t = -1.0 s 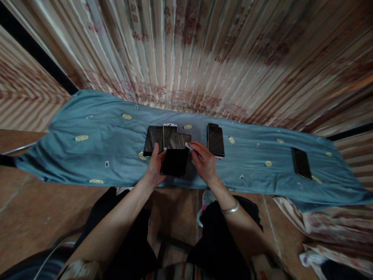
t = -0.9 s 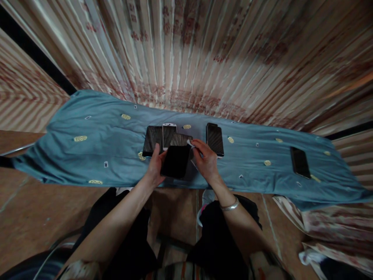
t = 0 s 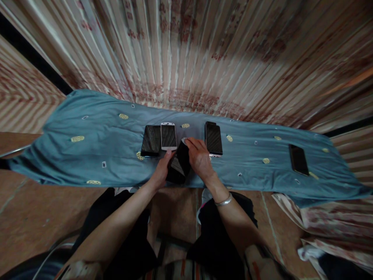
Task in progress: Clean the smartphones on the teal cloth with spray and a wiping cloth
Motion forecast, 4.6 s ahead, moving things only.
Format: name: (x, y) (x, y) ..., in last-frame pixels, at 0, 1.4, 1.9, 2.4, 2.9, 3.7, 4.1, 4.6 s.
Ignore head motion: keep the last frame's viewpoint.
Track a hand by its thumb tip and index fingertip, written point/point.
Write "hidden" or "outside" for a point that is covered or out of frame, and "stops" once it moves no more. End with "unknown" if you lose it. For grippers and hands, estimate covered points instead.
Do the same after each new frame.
dark smartphone with gray back: (180, 162) (177, 162) (177, 159) (177, 154) stops
small white wiping cloth: (184, 141) (180, 145) (181, 143) (182, 144) (178, 149) (175, 146) hidden hidden
left hand: (173, 147)/(184, 152) (171, 146)/(183, 150) (169, 144)/(181, 150) (166, 139)/(179, 146) (164, 137)/(178, 144) (171, 143)/(181, 150) (169, 142)/(179, 149) (167, 141)/(177, 150)
right hand: (191, 148)/(181, 140) (186, 152)/(177, 144) (188, 149)/(179, 142) (189, 150)/(181, 143) (186, 153)/(178, 147) (181, 153)/(173, 146) (178, 158)/(171, 150) (175, 162)/(167, 155)

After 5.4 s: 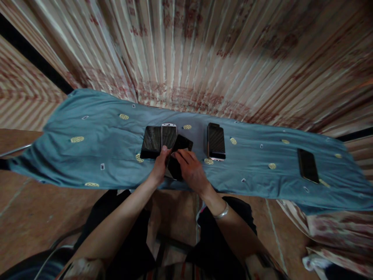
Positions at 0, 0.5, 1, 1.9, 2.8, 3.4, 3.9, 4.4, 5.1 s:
dark smartphone with gray back: (178, 157) (178, 155) (176, 155) (169, 151) (170, 151) (175, 153) (172, 152) (166, 148) (175, 157)
small white wiping cloth: (173, 155) (175, 154) (177, 153) (168, 165) (167, 164) (167, 160) (168, 164) (169, 167) hidden
left hand: (167, 143)/(180, 150) (166, 142)/(180, 148) (163, 139)/(179, 145) (151, 135)/(171, 138) (153, 136)/(173, 138) (161, 140)/(178, 145) (155, 139)/(173, 140) (146, 136)/(166, 137) (163, 145)/(176, 145)
right hand: (180, 162)/(172, 154) (181, 160)/(174, 153) (184, 159)/(175, 152) (175, 171)/(166, 164) (173, 171)/(164, 163) (174, 168)/(165, 159) (166, 177)/(157, 172) (175, 172)/(167, 167) unknown

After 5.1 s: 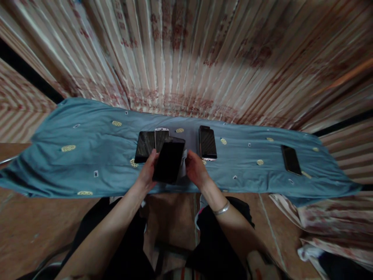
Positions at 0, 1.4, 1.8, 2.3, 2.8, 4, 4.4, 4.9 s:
dark smartphone with gray back: (169, 160) (164, 157) (160, 154) (171, 164) hidden (170, 164) (172, 163) (171, 159)
small white wiping cloth: hidden (175, 152) (170, 158) (185, 147) (177, 150) (187, 161) (186, 162) (182, 154)
left hand: (157, 149)/(170, 148) (154, 149)/(164, 149) (150, 148)/(160, 146) (165, 152)/(171, 155) unknown

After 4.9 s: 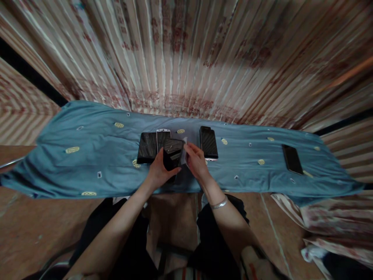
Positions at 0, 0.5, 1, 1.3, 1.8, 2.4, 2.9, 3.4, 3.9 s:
dark smartphone with gray back: (173, 159) (173, 161) (174, 166) (172, 165) (173, 165) (177, 166) (176, 165) (175, 162) (173, 159)
small white wiping cloth: (184, 154) (176, 143) (177, 142) (176, 144) (177, 142) (179, 142) (172, 148) (172, 150) (170, 152)
left hand: (180, 168)/(167, 147) (176, 162)/(178, 159) (175, 164)/(178, 166) (172, 164)/(176, 166) (172, 164)/(176, 166) (176, 163)/(182, 164) (175, 160)/(177, 161) (172, 159)/(176, 157) (167, 156)/(173, 154)
right hand: (184, 145)/(181, 144) (176, 151)/(174, 146) (180, 152)/(173, 142) (180, 154)/(172, 146) (181, 151)/(173, 144) (184, 152)/(175, 143) (181, 158)/(170, 150) stops

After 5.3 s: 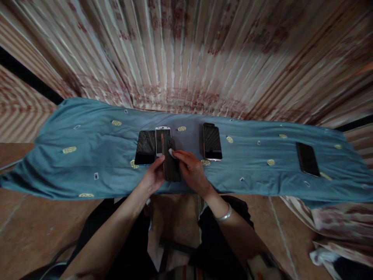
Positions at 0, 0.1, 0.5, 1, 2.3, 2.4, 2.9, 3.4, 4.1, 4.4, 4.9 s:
dark smartphone with gray back: (170, 158) (170, 157) (175, 162) (176, 166) (171, 159) (170, 158) (172, 160) (174, 163) (174, 161) (171, 157) (169, 155)
small white wiping cloth: (171, 152) (172, 152) (179, 144) (180, 141) (174, 147) (173, 150) (172, 150) (170, 152) (168, 156) (167, 161) (166, 163)
left hand: (167, 156)/(170, 154) (167, 157)/(171, 154) (172, 163)/(175, 163) (175, 164)/(179, 165) (165, 156)/(171, 157) (164, 155)/(168, 156) (168, 158)/(171, 156) (170, 159)/(174, 155) (168, 154)/(173, 156) (168, 152)/(169, 158) (167, 150)/(170, 158)
right hand: (181, 160)/(169, 152) (182, 160)/(170, 151) (186, 153)/(177, 145) (187, 150)/(177, 142) (183, 156)/(173, 150) (182, 158)/(171, 152) (181, 158)/(170, 152) (181, 161)/(167, 153) (180, 164)/(166, 158) (179, 167)/(164, 162) (179, 167)/(165, 165)

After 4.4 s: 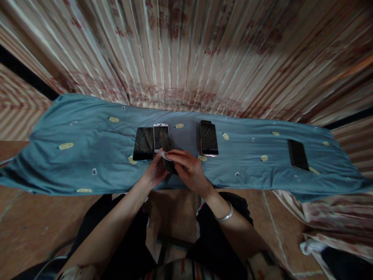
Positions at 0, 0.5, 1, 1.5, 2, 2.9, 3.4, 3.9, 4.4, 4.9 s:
small white wiping cloth: (164, 156) (163, 158) (166, 160) (170, 162) (170, 149) (173, 147) (175, 146) (172, 150) (177, 144) (172, 150)
left hand: (165, 148)/(167, 154) (164, 146)/(168, 154) (161, 146)/(169, 148) (158, 145)/(167, 148) (165, 151)/(170, 152) (165, 150)/(172, 151) (167, 153)/(172, 153) (162, 149)/(168, 148) (168, 156)/(172, 156) (160, 147)/(166, 148)
right hand: (176, 161)/(162, 157) (176, 162)/(162, 160) (176, 163)/(166, 164) (178, 163)/(170, 165) (179, 158)/(168, 151) (181, 156)/(171, 149) (182, 155)/(172, 148) (180, 158)/(171, 153) (181, 153)/(175, 147) (180, 159)/(171, 154)

